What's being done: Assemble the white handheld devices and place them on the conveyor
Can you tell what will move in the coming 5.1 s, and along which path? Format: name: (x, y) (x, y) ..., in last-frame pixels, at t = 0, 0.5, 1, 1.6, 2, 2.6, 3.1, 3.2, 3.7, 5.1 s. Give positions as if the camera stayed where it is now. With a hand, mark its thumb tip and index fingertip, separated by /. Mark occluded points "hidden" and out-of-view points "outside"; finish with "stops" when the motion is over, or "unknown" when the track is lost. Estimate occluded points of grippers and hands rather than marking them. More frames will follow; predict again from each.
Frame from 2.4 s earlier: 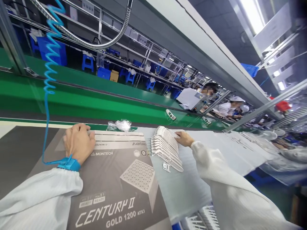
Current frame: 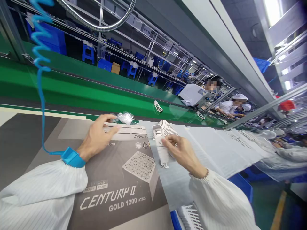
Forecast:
white device body with circuit board: (158, 106) (158, 106) (158, 106) (158, 106) (158, 106) (158, 106) (158, 106) (158, 106) (118, 110) (103, 110)
white front cover: (161, 143) (127, 161) (126, 163) (126, 164) (125, 164) (126, 164) (125, 169) (123, 164) (122, 163) (120, 152)
small white button piece: (165, 165) (163, 162) (157, 166) (126, 160) (125, 160) (125, 160) (125, 166) (123, 162) (121, 160) hidden
left hand: (118, 126)/(116, 119) (122, 140)/(124, 135) (125, 144)/(127, 136) (125, 144)/(127, 137) (125, 143)/(128, 136) (126, 144)/(128, 137) (130, 148)/(133, 141) (127, 144)/(130, 138) (113, 117)/(107, 106) (101, 110)/(103, 112)
right hand: (160, 139)/(162, 145) (162, 159)/(160, 156) (161, 167)/(159, 168) (125, 161)/(124, 159) (126, 160)/(127, 160) (128, 160)/(127, 162) (134, 110)/(133, 111) (133, 105)/(134, 104) (129, 97)/(125, 99) (122, 132)/(124, 137)

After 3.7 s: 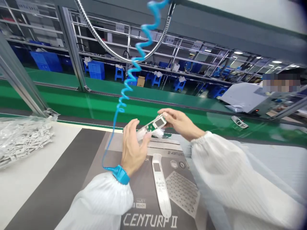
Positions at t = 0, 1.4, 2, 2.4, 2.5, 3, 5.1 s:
white device body with circuit board: (153, 126) (140, 126) (171, 140) (168, 143) (168, 143) (161, 143) (151, 141)
white front cover: (161, 185) (156, 170) (171, 145) (168, 147) (167, 148) (159, 147) (150, 144)
left hand: (149, 133)/(142, 122) (137, 125)/(137, 127) (161, 149)/(159, 140) (159, 150)/(153, 145) (162, 149)/(156, 136) (154, 147)/(147, 138) (149, 141)/(141, 139)
right hand: (162, 112)/(157, 113) (156, 147)/(158, 152) (177, 133)/(163, 136) (173, 131)/(166, 137) (169, 134)/(161, 136) (171, 137)/(160, 140) (232, 153)/(233, 148)

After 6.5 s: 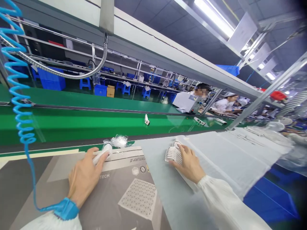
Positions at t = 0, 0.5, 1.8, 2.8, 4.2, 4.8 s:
white device body with circuit board: (103, 153) (56, 157) outside stops
white device body with circuit board: (147, 119) (147, 119) (147, 119) (112, 134) (86, 152) (94, 148)
white front cover: (104, 157) (56, 156) outside stops
stack of white covers: (177, 160) (171, 164) stops
left hand: (103, 152)/(95, 150) (70, 146)/(70, 148) (94, 161)/(97, 161) (95, 151)/(92, 145) (95, 149)/(94, 149) (97, 149)/(98, 145)
right hand: (171, 159)/(175, 146) (119, 158)/(118, 153) (120, 149)/(119, 139) (127, 123)/(123, 123) (160, 153)/(160, 153) (126, 146)/(126, 145)

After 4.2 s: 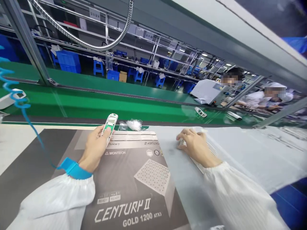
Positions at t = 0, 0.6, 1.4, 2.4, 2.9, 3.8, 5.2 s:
white device body with circuit board: (109, 127) (117, 124) (140, 128) (136, 130) (108, 126) outside outside
white front cover: hidden (132, 136) (144, 130) (134, 135) (108, 126) outside outside
clear plastic scrap: (123, 126) (123, 126) (123, 126) (123, 126) (123, 126) (123, 126) (119, 110)
left hand: (114, 127)/(112, 128) (116, 128)/(116, 124) (132, 140)/(134, 131) (134, 139)/(132, 130) (109, 127)/(105, 129) (108, 131)/(107, 129) (120, 111)/(119, 115)
right hand: (176, 140)/(175, 140) (143, 128)/(143, 128) (147, 122)/(133, 126) (134, 131)/(130, 133) (138, 126)/(134, 129) (135, 132)/(135, 130) (136, 131)/(136, 130)

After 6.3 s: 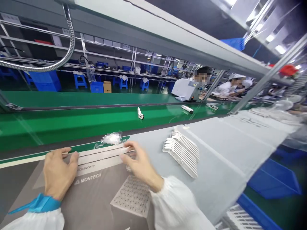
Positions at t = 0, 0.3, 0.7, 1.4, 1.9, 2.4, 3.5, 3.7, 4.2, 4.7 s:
white device body with circuit board: (140, 114) (140, 114) (140, 114) (116, 116) (59, 171) (52, 155) (77, 156) (80, 154) (107, 159) (88, 158)
white front cover: hidden hidden hidden hidden hidden hidden (92, 162) (94, 155) (113, 163) (94, 162)
stack of white covers: (180, 157) (175, 149) (169, 157) stops
left hand: (77, 150)/(73, 150) (77, 151)/(74, 148) (87, 159)/(88, 158) (90, 159)/(92, 156) (101, 158)/(106, 152) (84, 152)/(87, 153) (97, 153)/(100, 145) (102, 157)/(105, 147) (116, 166)/(110, 162) (109, 157)/(107, 145)
right hand: (123, 155)/(124, 145) (180, 154)/(177, 144) (152, 162)/(147, 162) (124, 116)/(125, 114) (114, 140)/(113, 134) (112, 140)/(113, 143) (111, 144)/(112, 145) (108, 147)/(108, 142) (126, 134)/(118, 146) (105, 146)/(100, 150)

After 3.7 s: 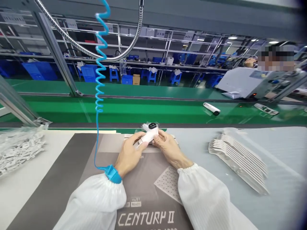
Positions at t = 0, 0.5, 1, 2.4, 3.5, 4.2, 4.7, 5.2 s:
white device body with circuit board: (148, 134) (162, 146) (149, 141) (80, 108) stops
white front cover: (149, 139) (166, 150) (151, 145) (80, 107) stops
left hand: (147, 143)/(148, 135) (159, 154)/(150, 150) (155, 145)/(152, 133) (134, 143)/(134, 139) (132, 142)/(131, 126) (126, 133)/(122, 125) (130, 138)/(131, 134) (130, 138)/(126, 127)
right hand: (153, 135)/(150, 131) (170, 126)/(162, 136) (154, 133)/(148, 136) (150, 144)/(152, 135) stops

